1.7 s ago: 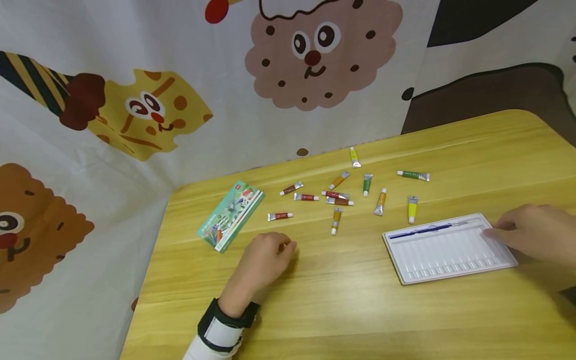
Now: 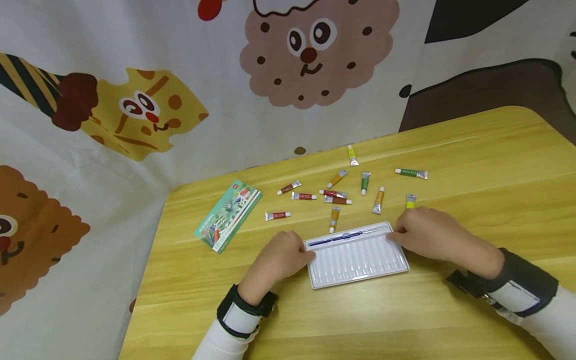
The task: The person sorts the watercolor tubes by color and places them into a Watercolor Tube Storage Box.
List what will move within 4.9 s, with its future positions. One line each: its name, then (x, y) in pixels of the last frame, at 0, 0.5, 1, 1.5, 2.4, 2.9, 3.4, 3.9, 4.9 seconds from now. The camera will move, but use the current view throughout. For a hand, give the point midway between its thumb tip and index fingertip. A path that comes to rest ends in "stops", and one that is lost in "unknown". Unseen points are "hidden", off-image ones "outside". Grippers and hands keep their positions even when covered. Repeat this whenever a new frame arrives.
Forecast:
white storage tray with blue brush: (356, 255) (352, 246) (351, 245) (351, 245) (355, 248) (356, 246) (354, 241) stops
ochre paint tube: (334, 219) (334, 219) (334, 219) (334, 219) (337, 216) (318, 204) (306, 223) (312, 248) (317, 253)
left hand: (313, 261) (309, 250) (309, 249) (327, 219) (334, 223) (325, 210) (310, 226) (312, 243) (315, 252)
right hand: (398, 244) (392, 234) (385, 204) (392, 226) (397, 236) stops

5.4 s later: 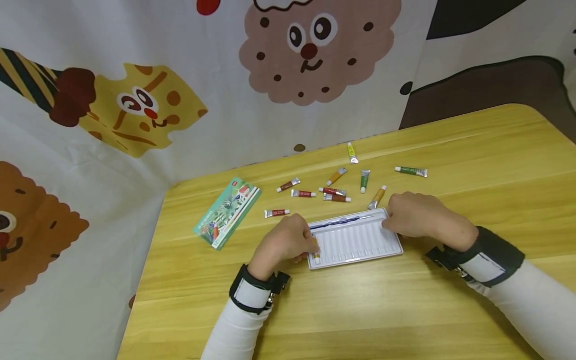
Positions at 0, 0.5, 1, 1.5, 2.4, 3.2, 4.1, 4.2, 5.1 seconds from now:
ochre paint tube: (379, 197) (379, 197) (379, 197) (379, 197) (376, 201) (379, 190) (344, 206) (344, 208) (318, 209)
left hand: (316, 254) (317, 252) (317, 251) (316, 250) (317, 250) (316, 238) (343, 207) (343, 207) (321, 204)
right hand: (395, 230) (395, 230) (395, 230) (396, 230) (386, 202) (399, 197) (355, 216) (353, 217) (399, 226)

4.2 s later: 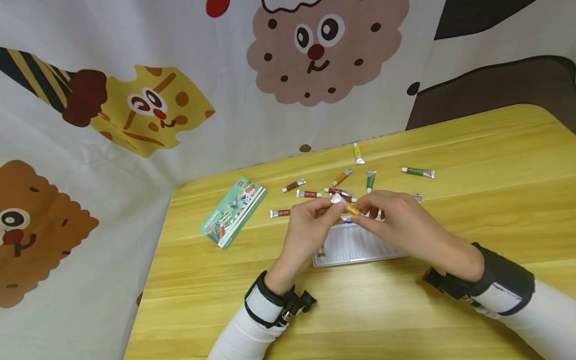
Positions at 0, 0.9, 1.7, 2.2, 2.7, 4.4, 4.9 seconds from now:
ochre paint tube: (350, 208) (324, 209) (323, 248) stops
left hand: (349, 207) (327, 204) (324, 243) (325, 247) (325, 246) (328, 252) (328, 252)
right hand: (359, 218) (405, 227) (404, 232) (402, 233) (401, 233) (400, 233) (396, 220)

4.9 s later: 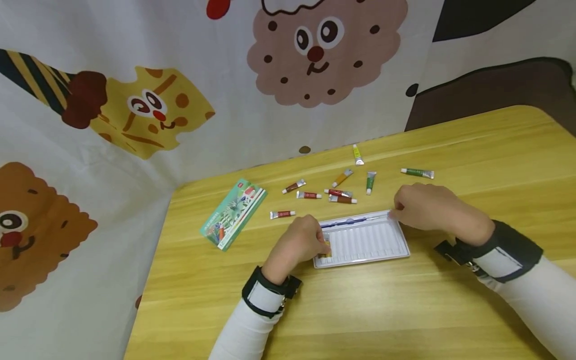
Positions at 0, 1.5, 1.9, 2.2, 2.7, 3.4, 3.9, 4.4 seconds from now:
ochre paint tube: (341, 178) (344, 181) (341, 184) (344, 198) (347, 217) (336, 219) (326, 222) (329, 238)
left hand: (329, 253) (327, 229) (326, 203) (334, 202) (352, 223) (341, 221) (329, 229) (327, 241)
right hand: (396, 220) (354, 180) (354, 182) (358, 197) (357, 218) (385, 205) (402, 222) (405, 234)

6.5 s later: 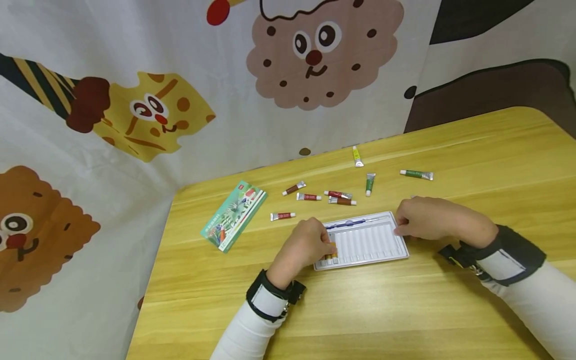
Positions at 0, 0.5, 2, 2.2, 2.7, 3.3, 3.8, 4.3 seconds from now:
red paint tube: (284, 215) (284, 215) (286, 216) (289, 213) (297, 215) (296, 216) (299, 207) (311, 213)
left hand: (335, 254) (335, 254) (288, 223) (292, 225) (294, 225) (295, 225) (302, 217) (313, 225)

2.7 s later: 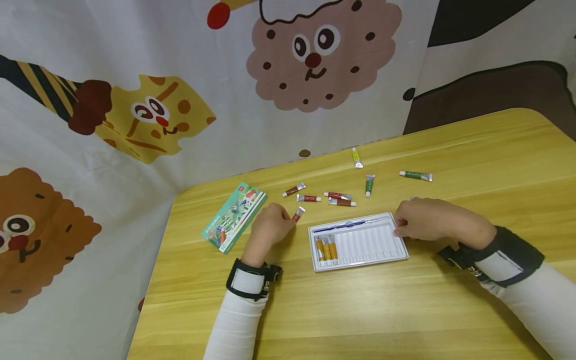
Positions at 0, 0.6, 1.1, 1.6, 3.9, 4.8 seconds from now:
red paint tube: (297, 216) (296, 217) (299, 208) (311, 214) (339, 249) (340, 250)
left hand: (294, 226) (295, 226) (302, 218) (313, 225) (341, 256) (339, 251)

